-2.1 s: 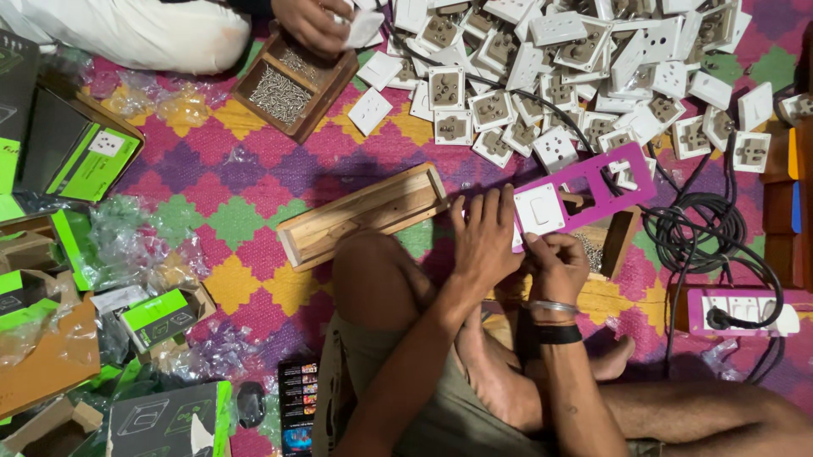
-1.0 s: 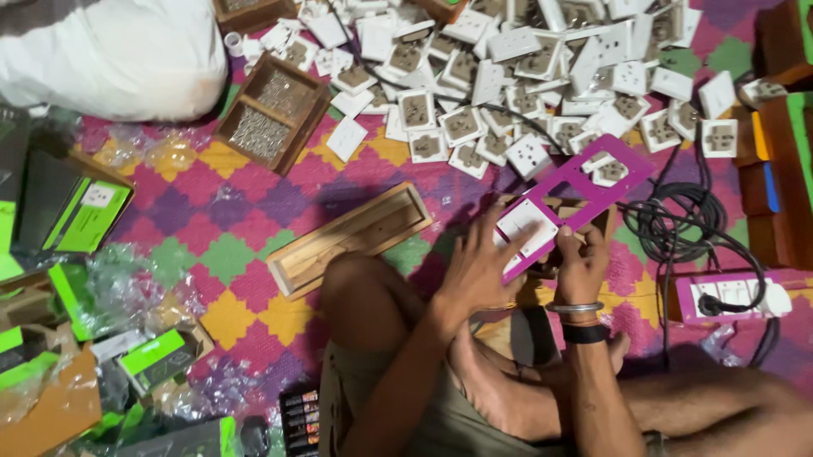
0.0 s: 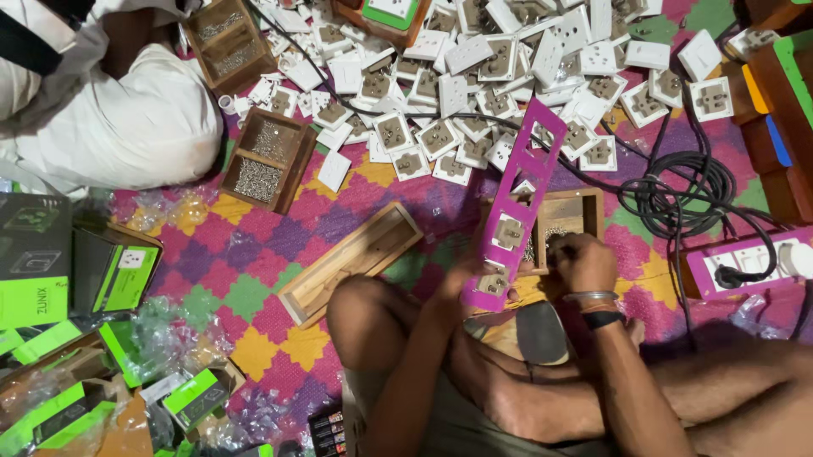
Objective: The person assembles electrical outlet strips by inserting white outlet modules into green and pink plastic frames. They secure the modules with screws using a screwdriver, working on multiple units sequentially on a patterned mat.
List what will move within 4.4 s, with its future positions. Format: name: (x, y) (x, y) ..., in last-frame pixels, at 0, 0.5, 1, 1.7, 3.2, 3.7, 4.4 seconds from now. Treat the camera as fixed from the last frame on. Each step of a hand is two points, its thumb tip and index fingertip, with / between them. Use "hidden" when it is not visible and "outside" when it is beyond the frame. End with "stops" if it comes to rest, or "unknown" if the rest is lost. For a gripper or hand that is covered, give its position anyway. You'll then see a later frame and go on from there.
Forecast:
pink plastic outlet frame: (517, 209) (533, 222) (531, 222) (534, 224) (526, 202) (530, 204) (533, 211)
left hand: (490, 267)/(510, 250) (509, 280)/(516, 224) (506, 284)/(513, 222) (508, 286)/(519, 225) (505, 264)/(491, 247) (500, 272)/(495, 244) (503, 276)/(498, 247)
right hand: (556, 247)/(556, 240) (544, 228)/(537, 226) (535, 229)/(532, 227) (538, 233)/(540, 230) (552, 249)/(555, 242) (533, 249)/(532, 243) (519, 256)/(519, 247)

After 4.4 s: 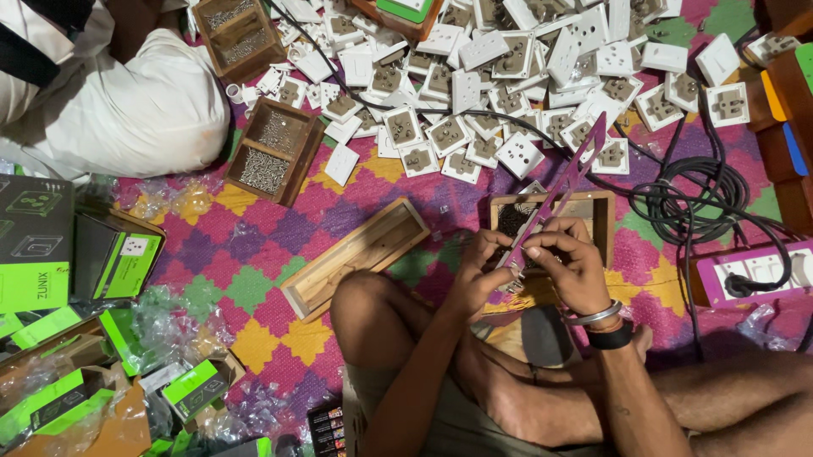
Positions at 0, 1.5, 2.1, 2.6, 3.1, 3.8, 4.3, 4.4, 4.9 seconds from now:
pink plastic outlet frame: (547, 208) (547, 220) (558, 232) (428, 172) (433, 168) (495, 217) (502, 231) (515, 244) (461, 234)
white switch module: (579, 135) (579, 135) (579, 135) (574, 131) (585, 128) (516, 209) (509, 227) (524, 244) (479, 223)
left hand: (513, 274)/(509, 243) (516, 281)/(514, 250) (515, 298)/(520, 263) (444, 219)/(390, 180) (444, 217)/(392, 177) (472, 256)/(454, 191) (473, 269)/(459, 201) (477, 280)/(474, 211) (480, 264)/(448, 197)
right hand: (531, 254)/(531, 244) (535, 246)/(548, 248) (601, 224)/(584, 237) (564, 145)/(579, 129) (603, 142)/(595, 121) (535, 199)/(514, 179) (614, 205)/(625, 197) (628, 227)/(615, 230) (581, 247)/(582, 242)

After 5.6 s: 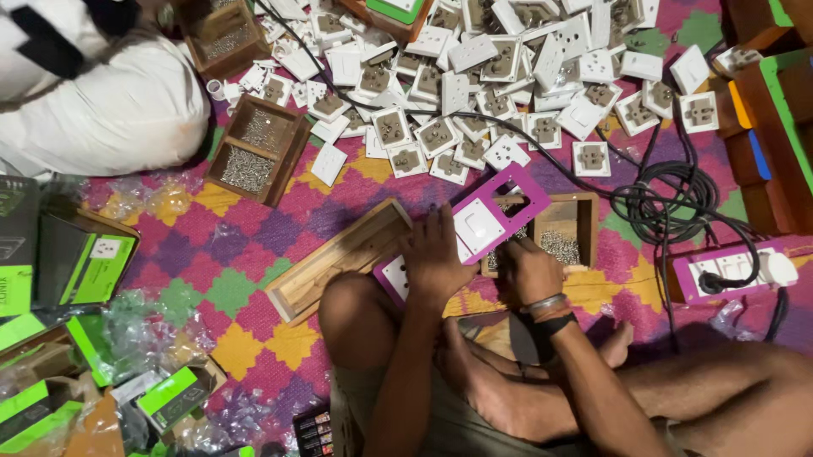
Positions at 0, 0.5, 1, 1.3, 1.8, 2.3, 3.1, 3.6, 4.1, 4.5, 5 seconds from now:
pink plastic outlet frame: (457, 239) (462, 241) (468, 242) (470, 243) (470, 242) (440, 225) (463, 233) (465, 236) (469, 230) stops
white switch module: (476, 225) (477, 228) (483, 232) (486, 231) (485, 231) (450, 211) (477, 223) (478, 226) (484, 217) stops
left hand: (478, 252)/(443, 202) (471, 264)/(448, 204) (470, 270)/(455, 207) (489, 274)/(456, 209) (486, 272)/(459, 209) (463, 243)/(420, 198) (474, 264)/(451, 204) (474, 267)/(455, 203) (481, 261)/(455, 199) (477, 257)/(450, 197) (478, 253)/(452, 196)
right hand: (501, 257)/(507, 252) (529, 243)/(526, 237) (515, 244)/(515, 242) (519, 237)/(536, 241) (515, 239)/(515, 247) (493, 249)/(501, 245) (508, 248)/(508, 248) (492, 257)/(489, 251) (493, 247)/(514, 247) (520, 236)/(524, 233) (547, 227)/(549, 231)

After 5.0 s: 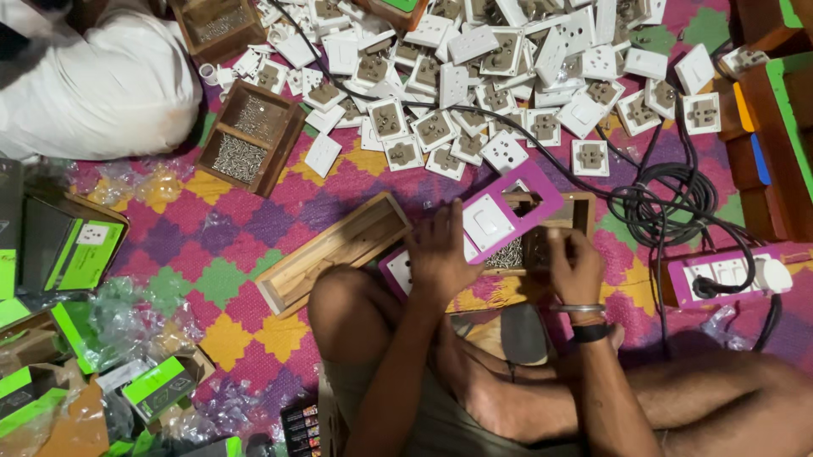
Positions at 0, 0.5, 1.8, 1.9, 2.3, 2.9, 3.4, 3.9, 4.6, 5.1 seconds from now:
pink plastic outlet frame: (470, 234) (512, 245) (526, 273) (528, 269) (528, 269) (530, 272) (534, 274) (536, 274) (525, 249) (525, 246)
white switch module: (486, 221) (527, 233) (537, 253) (539, 250) (538, 251) (538, 255) (546, 258) (547, 260) (540, 232) (536, 227)
left hand: (481, 257)/(455, 200) (511, 283)/(544, 234) (518, 306)/(530, 226) (522, 308)/(534, 226) (522, 306)/(535, 223) (525, 307)/(541, 225) (529, 311)/(542, 231) (531, 317)/(547, 238) (505, 285)/(508, 241) (507, 279)/(509, 234)
right hand: (552, 232)/(554, 236) (579, 213)/(566, 221) (558, 238)/(553, 231) (556, 238)/(550, 232) (555, 239)/(549, 232) (559, 230)/(561, 234) (563, 233)/(579, 227) (564, 230)/(567, 230) (587, 221)/(585, 220) (547, 246)/(554, 244)

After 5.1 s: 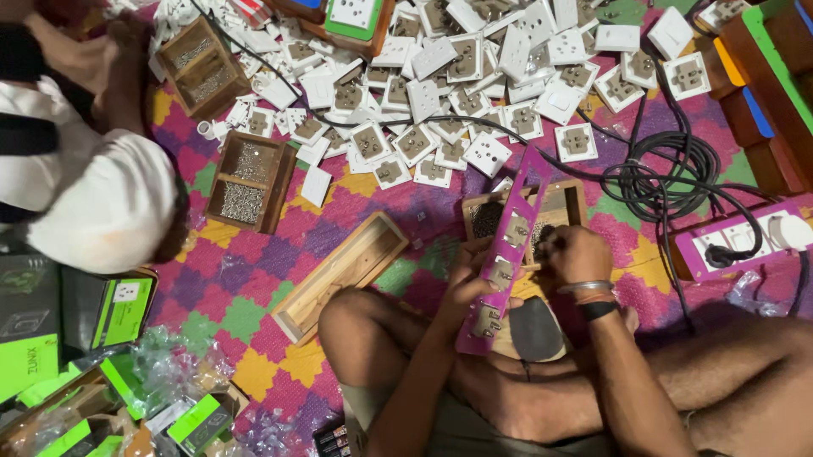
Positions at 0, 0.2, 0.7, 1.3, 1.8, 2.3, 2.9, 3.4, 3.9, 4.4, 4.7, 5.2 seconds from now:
pink plastic outlet frame: (508, 251) (510, 252) (508, 253) (518, 253) (513, 255) (510, 258) (513, 259) (516, 259) (494, 241) (385, 202) (390, 207) (441, 230)
white switch module: (516, 231) (518, 231) (518, 233) (527, 236) (522, 238) (519, 240) (522, 239) (518, 234) (515, 230) (392, 184) (400, 190) (460, 218)
white socket module: (486, 154) (486, 154) (486, 154) (486, 154) (486, 154) (486, 154) (486, 154) (486, 154) (486, 154) (471, 157) (468, 165) (515, 194)
left hand: (493, 288)/(493, 242) (493, 288)/(493, 241) (496, 285)/(496, 238) (503, 291)/(504, 240) (498, 291)/(502, 240) (499, 293)/(504, 241) (507, 293)/(508, 245) (512, 297)/(516, 248) (506, 282)/(456, 214) (411, 227)/(347, 203) (411, 237)/(348, 207) (439, 259)/(403, 209)
right hand: (543, 245)/(551, 241) (548, 242)/(553, 241) (541, 242)/(538, 238) (528, 250)/(527, 238) (523, 248)/(523, 238) (521, 247)/(522, 241) (531, 234)/(537, 233) (544, 234)/(552, 237) (587, 207)/(560, 227) (492, 153)/(504, 143) (472, 179)/(484, 143) (546, 199)/(535, 162)

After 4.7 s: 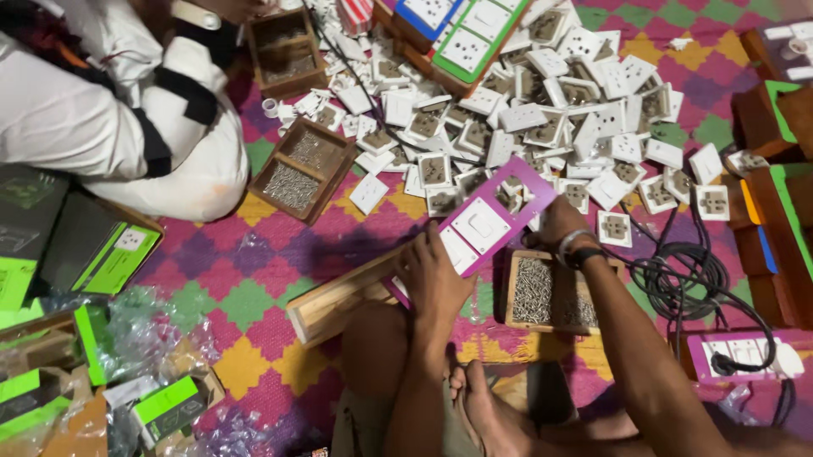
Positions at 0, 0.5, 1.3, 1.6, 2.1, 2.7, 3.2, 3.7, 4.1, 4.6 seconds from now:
pink plastic outlet frame: (466, 237) (508, 273) (517, 291) (511, 278) (506, 283) (525, 292) (525, 292) (528, 294) (524, 294) (528, 422)
white switch module: (481, 225) (531, 267) (539, 287) (532, 270) (527, 276) (546, 287) (545, 287) (547, 287) (544, 287) (562, 407)
white socket module: (535, 221) (609, 262) (590, 285) (580, 257) (572, 262) (593, 276) (594, 274) (595, 271) (594, 275) (644, 403)
left hand: (475, 271)/(429, 225) (494, 299)/(480, 243) (505, 318)/(492, 259) (504, 303)/(481, 249) (503, 306)/(477, 258) (526, 311)/(497, 263) (528, 316)/(502, 269) (525, 321)/(499, 272) (523, 326)/(499, 275) outside/(501, 394)
right hand: (528, 234)/(547, 205) (619, 274)/(619, 238) (597, 273)/(581, 257) (617, 264)/(623, 272) (545, 317)/(545, 308) (582, 304)/(577, 296) (584, 296)/(599, 305) (583, 293)/(579, 302) (580, 296)/(575, 304) (634, 402)/(610, 413)

